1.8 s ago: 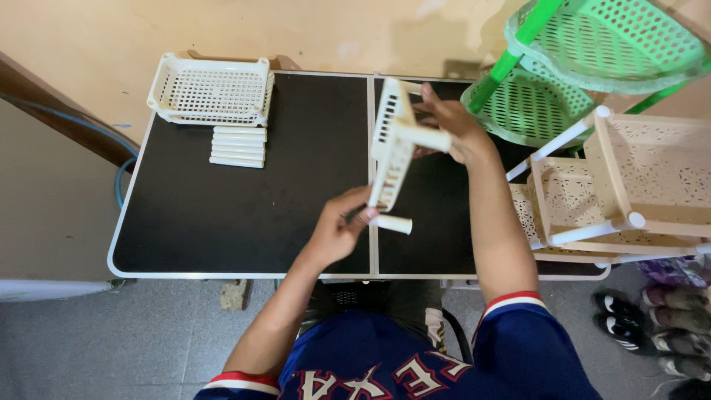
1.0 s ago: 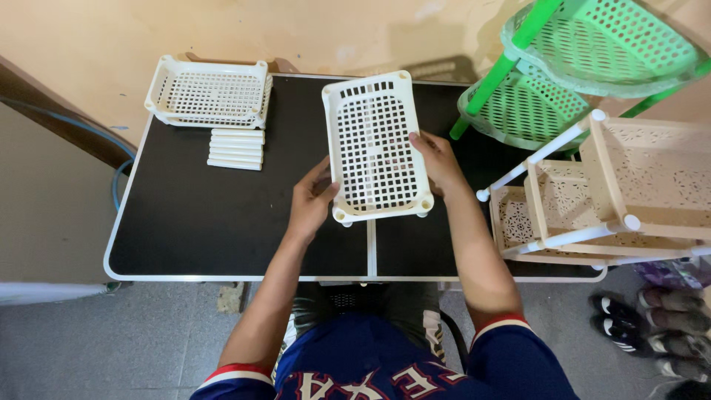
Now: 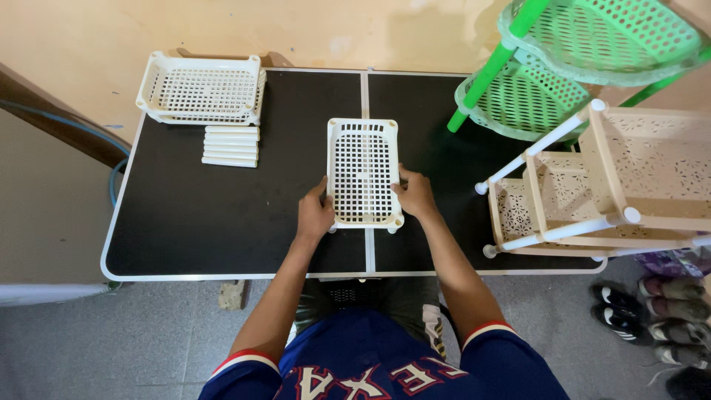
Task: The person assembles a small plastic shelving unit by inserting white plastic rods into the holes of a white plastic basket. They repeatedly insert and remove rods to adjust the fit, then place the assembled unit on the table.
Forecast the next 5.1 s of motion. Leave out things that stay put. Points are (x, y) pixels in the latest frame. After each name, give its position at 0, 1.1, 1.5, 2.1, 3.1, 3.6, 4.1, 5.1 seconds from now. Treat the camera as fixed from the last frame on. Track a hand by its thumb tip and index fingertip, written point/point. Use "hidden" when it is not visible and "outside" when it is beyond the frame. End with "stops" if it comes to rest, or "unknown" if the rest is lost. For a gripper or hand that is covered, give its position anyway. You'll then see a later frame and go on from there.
white plastic rod: (229, 162) (229, 162) (229, 162) (229, 162) (230, 184) (233, 168) (295, 155) (371, 157)
left hand: (327, 197)/(324, 177) (297, 190)/(270, 160) (228, 211)/(196, 189) (228, 205)/(198, 181) (203, 198)/(195, 189) (216, 191)/(207, 180) (285, 177)/(280, 166) (342, 223)/(326, 203)
right hand: (394, 186)/(399, 165) (357, 165)/(364, 137) (271, 180)/(268, 153) (233, 198)/(224, 166) (199, 177)/(202, 167) (201, 190)/(202, 174) (277, 176)/(280, 163) (373, 170)/(377, 157)

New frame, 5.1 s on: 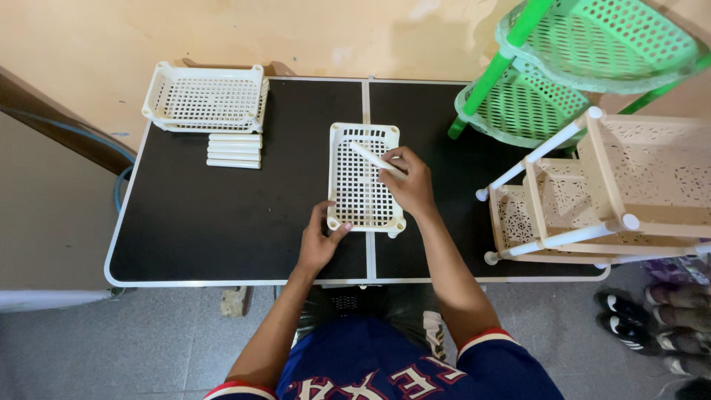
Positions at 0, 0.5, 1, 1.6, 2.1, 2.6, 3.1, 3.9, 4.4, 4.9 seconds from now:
white plastic basket with short legs: (364, 178) (366, 146) (362, 154) (362, 163) (361, 147) (373, 129) (378, 121) (376, 156) (374, 168) (372, 172)
white plastic rod: (377, 160) (383, 165) (389, 182) (391, 188) (396, 201) (395, 214) (390, 198) (316, 177) (316, 184) (314, 185)
left hand: (349, 224)/(334, 204) (357, 197)/(345, 167) (366, 201)/(360, 166) (368, 204)/(362, 168) (368, 213)/(370, 180) (372, 225)/(377, 192) (353, 201)/(345, 168) (326, 188)/(322, 172) (324, 197)/(320, 181) (327, 197)/(314, 178)
right hand: (381, 172)/(384, 159) (394, 174)/(391, 160) (405, 185)/(398, 174) (411, 190)/(402, 174) (400, 206)/(406, 191) (402, 216)/(414, 230) (430, 160)/(396, 191) (396, 187)/(396, 181) (390, 195)/(390, 192) (396, 190)/(402, 192)

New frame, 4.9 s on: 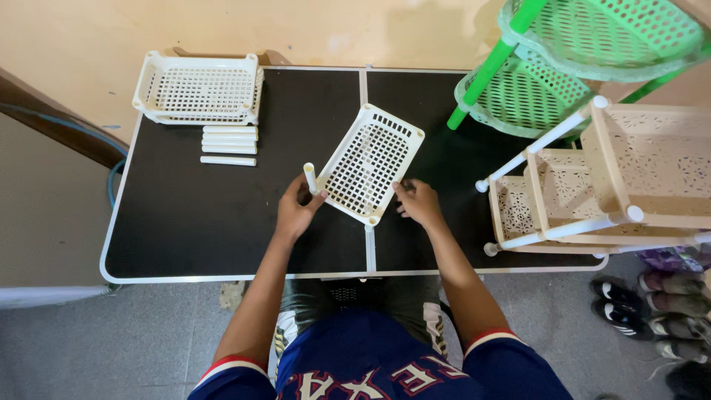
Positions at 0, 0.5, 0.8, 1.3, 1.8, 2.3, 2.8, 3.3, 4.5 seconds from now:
white plastic rod: (228, 161) (228, 161) (228, 161) (228, 161) (228, 161) (228, 161) (213, 182) (200, 175) (380, 129)
left hand: (324, 192)/(311, 173) (331, 179)/(298, 128) (312, 178)/(280, 126) (207, 206)/(152, 165) (212, 209)/(176, 185) (220, 213)/(193, 188) (197, 204)/(166, 179) (181, 193)/(171, 182) (365, 190)/(362, 183)
right hand: (395, 184)/(400, 185) (423, 154)/(432, 130) (408, 142)/(412, 114) (260, 153)/(253, 122) (212, 199)/(207, 185) (225, 181)/(228, 163) (200, 181)/(204, 173) (162, 192)/(169, 182) (372, 149)/(378, 140)

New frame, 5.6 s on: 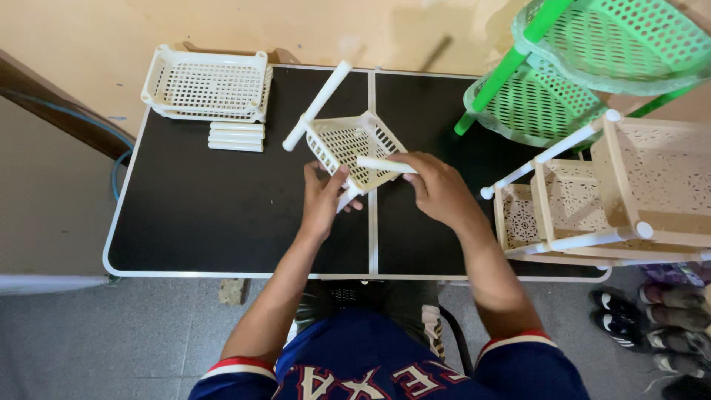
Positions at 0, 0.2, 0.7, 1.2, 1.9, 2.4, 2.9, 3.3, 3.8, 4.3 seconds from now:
white plastic basket with short legs: (355, 151) (358, 148) (359, 140) (358, 138) (370, 155) (366, 148) (364, 138) (368, 148) (372, 153) (371, 174)
white plastic rod: (328, 90) (352, 79) (379, 76) (390, 76) (401, 83) (411, 81) (429, 95) (429, 109) (432, 114) (392, 82)
white plastic rod: (386, 164) (388, 176) (394, 180) (398, 178) (396, 184) (398, 192) (404, 201) (405, 211) (407, 214) (382, 166)
left hand: (344, 166)/(330, 167) (350, 158)/(331, 161) (363, 166)/(335, 158) (367, 179)/(351, 151) (369, 193)/(356, 166) (370, 202)/(357, 183) (377, 211)/(365, 190) (377, 218)/(368, 198) (380, 224)/(371, 201) (348, 191)/(334, 167)
right hand: (406, 176)/(393, 156) (403, 185)/(398, 168) (421, 182)/(401, 168) (418, 179)/(405, 168) (409, 189)/(402, 173) (416, 199)/(404, 179) (407, 209)/(416, 199) (410, 218)/(417, 213) (408, 221)/(423, 226) (451, 145)/(437, 147)

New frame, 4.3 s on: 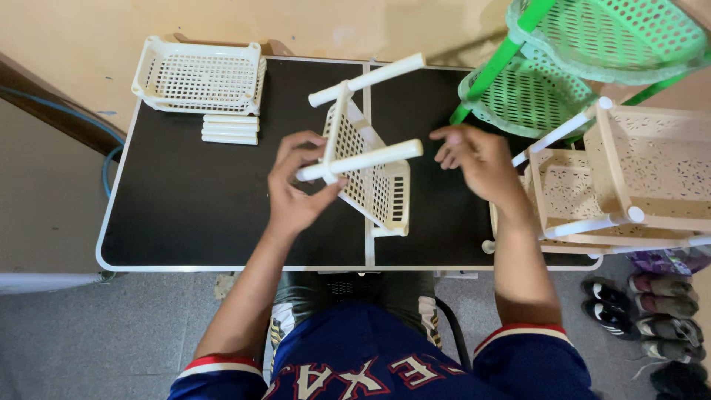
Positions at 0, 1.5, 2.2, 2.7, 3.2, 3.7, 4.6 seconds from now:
white plastic rod: (387, 72) (384, 80) (373, 86) stops
white plastic rod: (378, 157) (321, 101) (317, 113) (312, 117) stops
left hand: (344, 180)/(330, 156) (356, 197)/(335, 168) (363, 201)/(334, 169) (337, 169)/(323, 139) (257, 188)/(232, 160) (220, 191)/(197, 171) (203, 139)/(168, 127)
right hand: (446, 134)/(432, 136) (411, 168)/(412, 168) (410, 164)/(413, 159) (406, 159)/(417, 133) (314, 167)/(316, 161) (243, 168)/(244, 163) (233, 125)/(243, 124)

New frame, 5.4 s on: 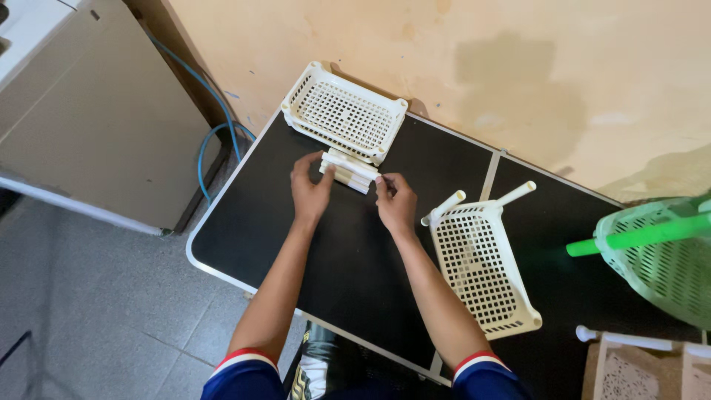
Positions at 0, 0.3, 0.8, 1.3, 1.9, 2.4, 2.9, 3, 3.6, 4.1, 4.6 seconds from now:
white plastic basket with short legs: (481, 269) (481, 269) (481, 269) (481, 269) (481, 269) (485, 273) (503, 263) (506, 262) (524, 260) (519, 262) (546, 253)
white plastic rod: (515, 193) (515, 193) (515, 193) (515, 193) (515, 193) (518, 193) (567, 228) (570, 237) (575, 252) (563, 258) (590, 257)
white plastic rod: (448, 204) (448, 204) (448, 204) (448, 204) (448, 204) (454, 202) (556, 192) (568, 198) (625, 218) (616, 222) (666, 235)
white plastic rod: (350, 167) (360, 189) (375, 215) (455, 242) (536, 306) (539, 294) (529, 295) (531, 283) (544, 333) (547, 338) (539, 348)
left hand: (331, 167)/(320, 154) (329, 185)/(325, 182) (346, 238)/(346, 225) (432, 268)/(436, 255) (497, 314)/(491, 289) (492, 347)/(460, 295) (513, 356)/(510, 323) (516, 353)/(514, 318) (533, 370)/(549, 330) (532, 375)/(552, 333) (530, 388)/(567, 357)
right hand: (379, 179)/(382, 180) (385, 203)/(388, 202) (413, 240)/(419, 222) (508, 276)/(515, 258) (591, 353)/(600, 352) (576, 335)/(585, 340) (575, 337)/(553, 324) (570, 333)/(560, 331) (592, 395)/(605, 379) outside/(622, 388) outside

